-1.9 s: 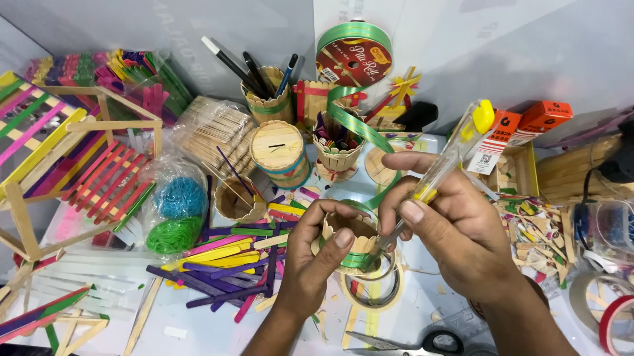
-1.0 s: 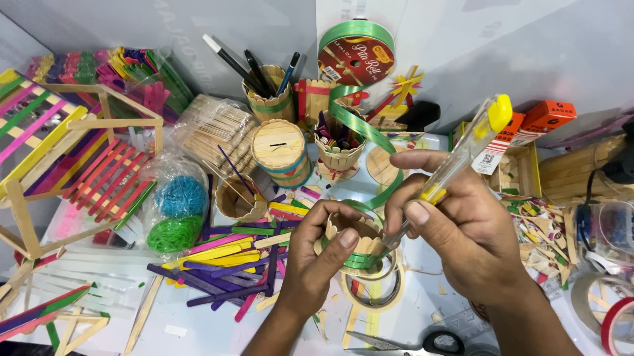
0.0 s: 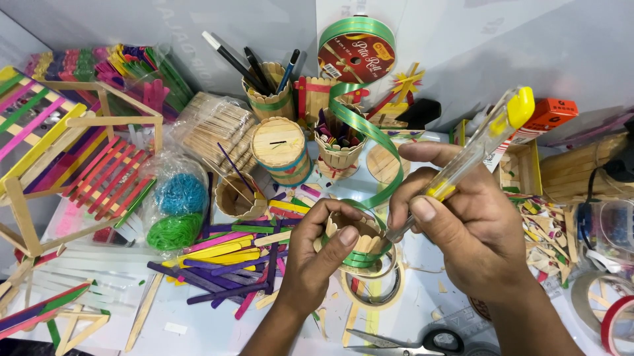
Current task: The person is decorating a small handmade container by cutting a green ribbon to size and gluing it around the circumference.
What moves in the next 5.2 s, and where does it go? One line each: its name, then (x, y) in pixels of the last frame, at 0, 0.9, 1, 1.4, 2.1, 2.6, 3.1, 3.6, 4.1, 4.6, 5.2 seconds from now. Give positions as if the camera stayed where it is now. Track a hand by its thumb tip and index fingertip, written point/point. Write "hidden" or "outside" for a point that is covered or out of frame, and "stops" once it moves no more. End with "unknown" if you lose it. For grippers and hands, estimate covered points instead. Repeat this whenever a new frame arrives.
small popsicle-stick cup with green band: (355, 240) (344, 236) (343, 235) (345, 238) (339, 234) (341, 235) stops
clear and yellow utility knife: (457, 170) (400, 225) (391, 230) (391, 224) (464, 175) (441, 190) (434, 185) (435, 185) (440, 187) (442, 185) (448, 183)
left hand: (353, 230)/(359, 220) (334, 225)/(344, 211) (332, 224)/(343, 210) (336, 227)/(341, 212) (332, 224)/(341, 211) (336, 227)/(343, 212) (335, 228)/(342, 213) (337, 229)/(344, 214) stops
right hand: (420, 205)/(407, 153) (378, 245)/(419, 248) (371, 257)/(364, 231) (378, 255)/(392, 252) (452, 178)/(418, 192) (420, 215)/(411, 198) (411, 211)/(404, 194) (408, 212)/(403, 196) (407, 218)/(406, 206) (408, 217)/(409, 216) (411, 213)/(415, 199)

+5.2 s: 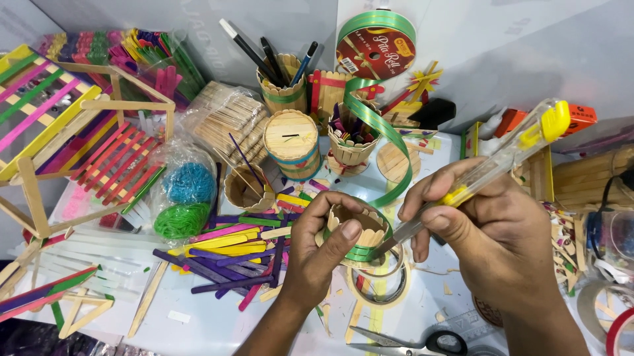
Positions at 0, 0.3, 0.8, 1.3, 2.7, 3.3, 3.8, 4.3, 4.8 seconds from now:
clear and yellow utility knife: (469, 183) (475, 181) (480, 181) (472, 188) (469, 187) (478, 183) (468, 189) (458, 191) (465, 188)
right hand: (429, 212)/(433, 198) (434, 211)/(438, 197) (435, 209)/(439, 199) (429, 221)/(429, 213) (426, 220)/(434, 246) (433, 215)/(435, 202) (427, 222)/(428, 206) (419, 223)/(417, 210) (422, 223)/(437, 255)

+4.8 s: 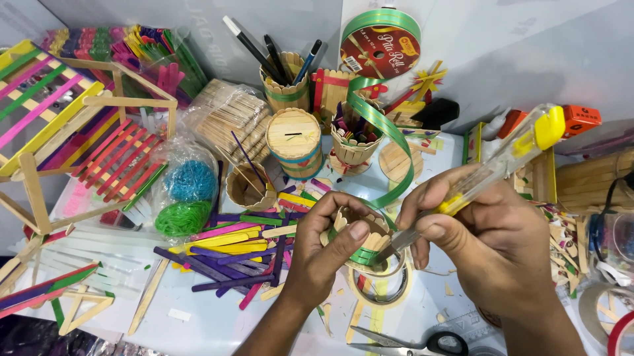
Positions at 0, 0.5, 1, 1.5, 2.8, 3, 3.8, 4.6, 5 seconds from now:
small popsicle-stick cup with green band: (363, 236) (363, 237) (364, 238) (349, 223) (352, 220) (352, 220) (352, 219) (351, 232) (346, 230)
clear and yellow utility knife: (470, 189) (474, 187) (493, 188) (413, 193) (398, 209) (397, 208) (397, 203) (400, 227) (400, 221)
green satin ribbon strand: (404, 145) (404, 146) (405, 147) (404, 148) (396, 142) (395, 142) (393, 140) (396, 140) (390, 137)
left hand: (361, 225)/(367, 213) (362, 226)/(367, 214) (363, 227)/(368, 215) (342, 216)/(345, 189) (362, 222)/(348, 172) (361, 222)/(348, 172) (358, 220)/(351, 171) (382, 259)/(372, 192) (376, 253)/(368, 189)
right hand: (426, 223)/(440, 256) (429, 218)/(432, 211) (445, 216)/(447, 200) (400, 217)/(391, 212) (385, 226)/(403, 239) (385, 228)/(402, 239) (384, 225)/(401, 239) (390, 239)/(421, 254) (388, 236)/(401, 248)

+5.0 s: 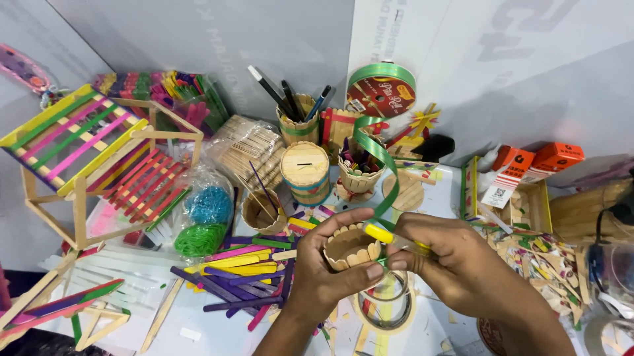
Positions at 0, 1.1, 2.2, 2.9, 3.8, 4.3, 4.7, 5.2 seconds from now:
small popsicle-stick cup with green band: (353, 249) (326, 249) (340, 238) (362, 253) (401, 259) (391, 253) (402, 253) (393, 256)
clear and yellow utility knife: (401, 241) (471, 197) (434, 241) (449, 216) stops
green satin ribbon strand: (391, 167) (406, 168) stops
left hand: (380, 269)/(372, 213) (319, 276)/(332, 184) (360, 280)/(323, 191) (388, 295)/(351, 199) (404, 277)/(380, 273) (396, 258)/(389, 265) (400, 271)/(391, 257) (398, 265)/(388, 270)
right hand: (390, 254)/(402, 266) (472, 221)/(458, 210) (439, 234)/(427, 214) (404, 296)/(405, 198) (398, 283)/(412, 240) (395, 279)/(403, 240) (389, 291)/(421, 224) (388, 290)/(404, 245)

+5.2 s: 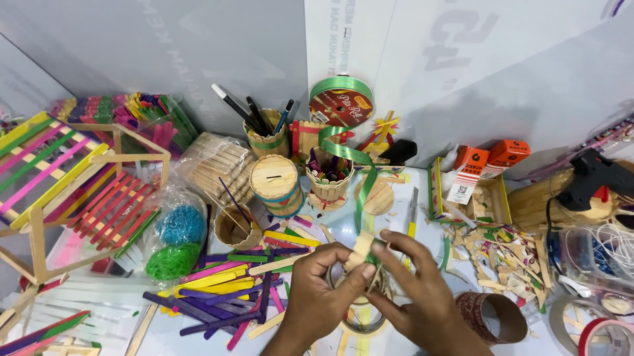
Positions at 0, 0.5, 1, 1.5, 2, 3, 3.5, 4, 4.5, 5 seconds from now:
left hand: (371, 267)/(363, 272) (370, 269)/(357, 267) (371, 271)/(362, 275) (372, 275)/(358, 272) (374, 279)/(371, 273) (368, 270)/(356, 276) (370, 272)/(359, 268) (365, 269)/(351, 273) (367, 265)/(348, 281) (374, 274)/(359, 273)
right hand: (365, 292)/(374, 247) (364, 295)/(387, 233) (366, 293)/(388, 224) (364, 296)/(386, 228) (372, 290)/(386, 246) (366, 302)/(381, 248) (369, 293)/(385, 245) (357, 307)/(406, 224) (367, 294)/(373, 258) (362, 292)/(389, 237)

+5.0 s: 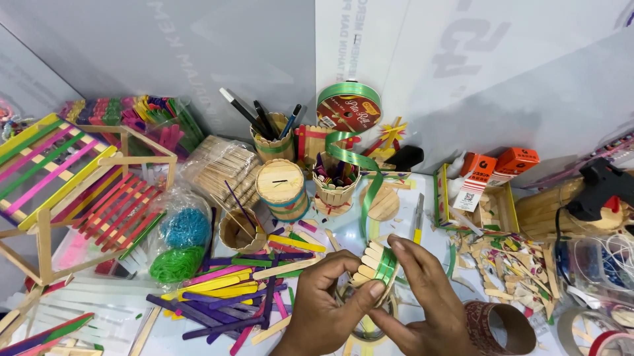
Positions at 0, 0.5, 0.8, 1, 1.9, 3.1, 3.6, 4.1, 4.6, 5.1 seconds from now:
small popsicle-stick cup with green band: (377, 269) (371, 270) (391, 261) (396, 260) (386, 270) (405, 279) (408, 282) (411, 282) stops
left hand: (380, 282)/(364, 281) (378, 276)/(356, 289) (300, 248)/(322, 237) (324, 256)/(338, 242) (383, 301)/(366, 228) (407, 318)/(397, 254) (405, 315)/(389, 253) (397, 307)/(401, 256) (392, 291)/(406, 264) (396, 294)/(410, 272)
right hand: (367, 301)/(396, 246) (371, 304)/(382, 264) (396, 295)/(407, 236) (426, 276)/(389, 242) (382, 313)/(379, 252) (402, 283)/(408, 252) (405, 283)/(409, 256) (413, 285)/(421, 270) (411, 284)/(402, 245) (411, 281)/(402, 242)

